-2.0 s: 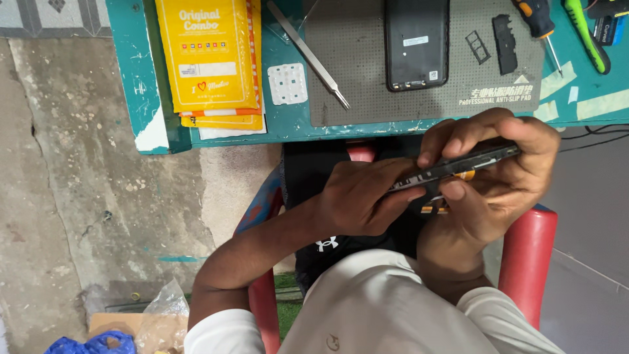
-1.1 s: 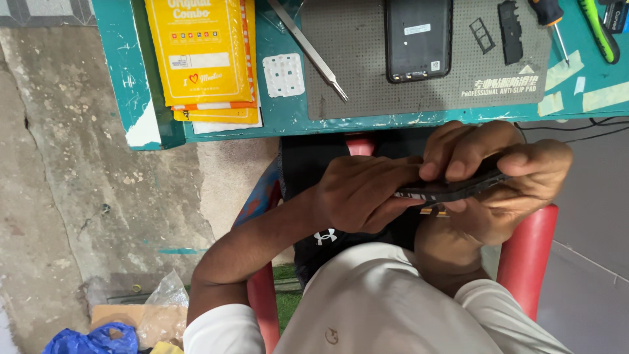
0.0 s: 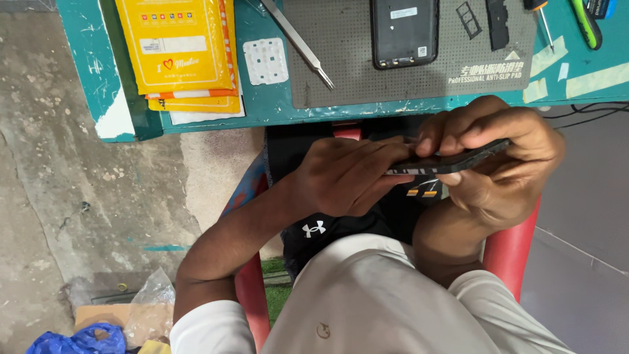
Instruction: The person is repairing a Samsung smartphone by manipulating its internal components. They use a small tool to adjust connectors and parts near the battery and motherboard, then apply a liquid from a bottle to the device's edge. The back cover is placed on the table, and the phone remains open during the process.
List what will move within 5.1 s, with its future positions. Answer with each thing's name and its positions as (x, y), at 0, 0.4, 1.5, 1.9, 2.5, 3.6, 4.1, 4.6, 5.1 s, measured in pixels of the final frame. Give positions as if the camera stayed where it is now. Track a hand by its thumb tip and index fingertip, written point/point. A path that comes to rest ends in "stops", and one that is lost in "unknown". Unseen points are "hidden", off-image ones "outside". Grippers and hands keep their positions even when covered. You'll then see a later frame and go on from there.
opened Samsung smartphone: (437, 165) (436, 160) (438, 161) (428, 141) (418, 141) (402, 70) (338, 35) (331, 33) (338, 37)
left hand: (408, 177)/(402, 147) (406, 172)/(397, 143) (409, 175)/(395, 144) (403, 163)/(397, 134) (397, 165)/(393, 138) (248, 115)/(357, 25) (327, 64)/(377, 13) (326, 60)/(369, 22) (336, 53)/(370, 24)
right hand: (449, 171)/(475, 137) (447, 167)/(468, 134) (457, 167)/(480, 123) (452, 136)/(469, 106) (436, 128)/(452, 107) (495, 83)/(497, 53) (372, 136)/(398, 83) (372, 122)/(400, 101) (366, 126)/(394, 101)

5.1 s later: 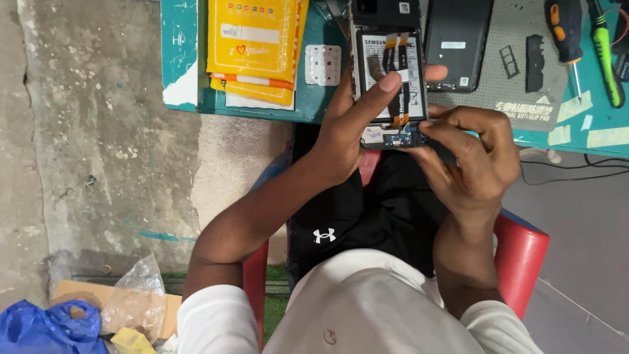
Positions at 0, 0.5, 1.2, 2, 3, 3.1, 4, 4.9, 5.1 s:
opened Samsung smartphone: (389, 67) (386, 71) (385, 69) (386, 69) (386, 74) (387, 74) (385, 77) (391, 83) (390, 84)
left hand: (389, 77)/(415, 62) (386, 79)/(409, 64) (385, 76)/(409, 61) (384, 73)/(410, 63) (381, 70)/(406, 66) (380, 71)/(407, 65) (383, 76)/(407, 67) (397, 97)/(411, 62) (395, 101)/(406, 66)

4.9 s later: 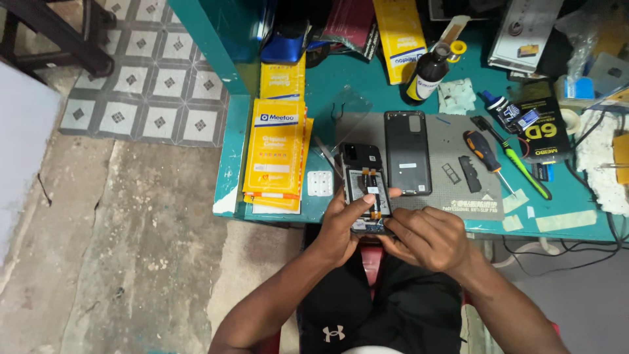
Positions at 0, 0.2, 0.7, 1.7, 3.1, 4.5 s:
left hand: (370, 198)/(377, 176) (370, 200)/(376, 179) (372, 198)/(377, 179) (380, 213)/(379, 185) (385, 217)/(373, 189) (382, 213)/(378, 183)

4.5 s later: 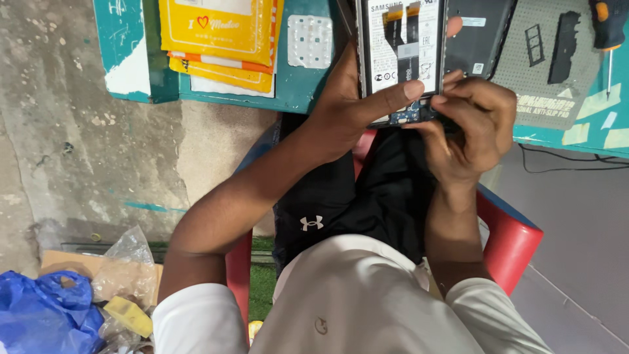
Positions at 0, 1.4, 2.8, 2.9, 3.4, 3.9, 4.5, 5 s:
opened Samsung smartphone: (403, 39) (460, 110) (454, 186) (455, 187) (449, 183) (462, 156) (483, 189) (506, 214)
left hand: (416, 89)/(421, 23) (399, 105)/(424, 84) (433, 191)/(428, 158) (429, 191)/(425, 161) (428, 187)/(426, 154) (452, 138)/(455, 127) (477, 174)/(481, 150) (490, 210)/(481, 188)
right hand: (396, 109)/(440, 91) (477, 45)/outside (473, 199)/(523, 154) (471, 197)/(522, 154) (466, 196)/(525, 147) (487, 140)/(530, 98) (514, 175)/(541, 122) (523, 211)/(574, 179)

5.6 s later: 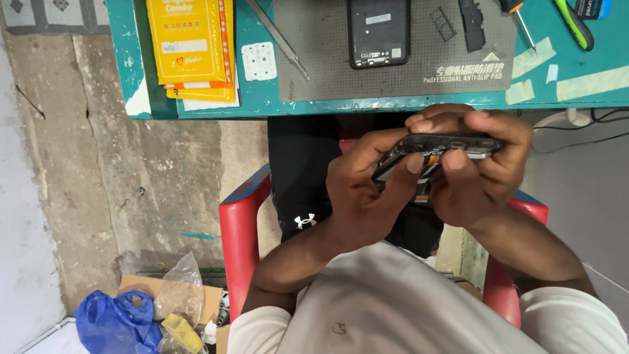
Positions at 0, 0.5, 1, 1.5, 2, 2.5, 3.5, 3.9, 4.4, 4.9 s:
opened Samsung smartphone: (432, 157) (435, 169) (443, 186) (451, 192) (450, 202) (441, 230) (441, 237) (447, 212) (454, 180) (445, 146)
left hand: (415, 162)/(417, 149) (415, 173)/(414, 155) (420, 190)/(417, 170) (421, 198)/(421, 170) (421, 205)/(425, 180) (417, 224)/(425, 202) (419, 230)/(431, 207) (435, 216)/(432, 187) (449, 191)/(437, 159) (426, 156)/(427, 129)
right hand: (455, 156)/(477, 118) (452, 169)/(480, 140) (454, 191)/(490, 165) (462, 197)/(499, 171) (461, 209)/(498, 183) (437, 233)/(503, 222) (455, 252)/(506, 235) (430, 217)/(505, 192) (486, 189)/(524, 143) (473, 138)/(493, 92)

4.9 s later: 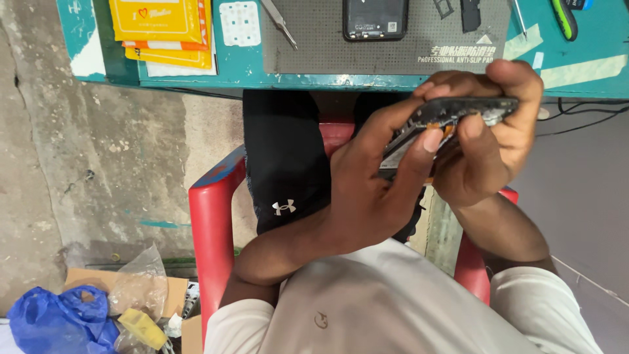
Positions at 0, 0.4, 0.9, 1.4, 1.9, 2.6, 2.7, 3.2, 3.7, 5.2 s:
opened Samsung smartphone: (444, 128) (435, 123) (435, 125) (444, 139) (459, 166) (470, 193) (470, 194) (466, 198) (461, 202) (454, 210)
left hand: (427, 138)/(428, 108) (421, 122)/(423, 96) (418, 124)/(423, 97) (422, 143)/(423, 115) (436, 179)/(434, 147) (442, 204)/(444, 163) (442, 204)/(445, 164) (440, 202)/(445, 168) (437, 206)/(440, 174) (431, 207)/(438, 180)
right hand: (472, 121)/(494, 71) (462, 102)/(474, 56) (461, 104)/(473, 62) (470, 127)/(491, 88) (481, 166)/(519, 135) (476, 201)/(530, 175) (476, 202)/(531, 176) (469, 205)/(525, 179) (462, 208)/(521, 185) (469, 220)/(517, 203)

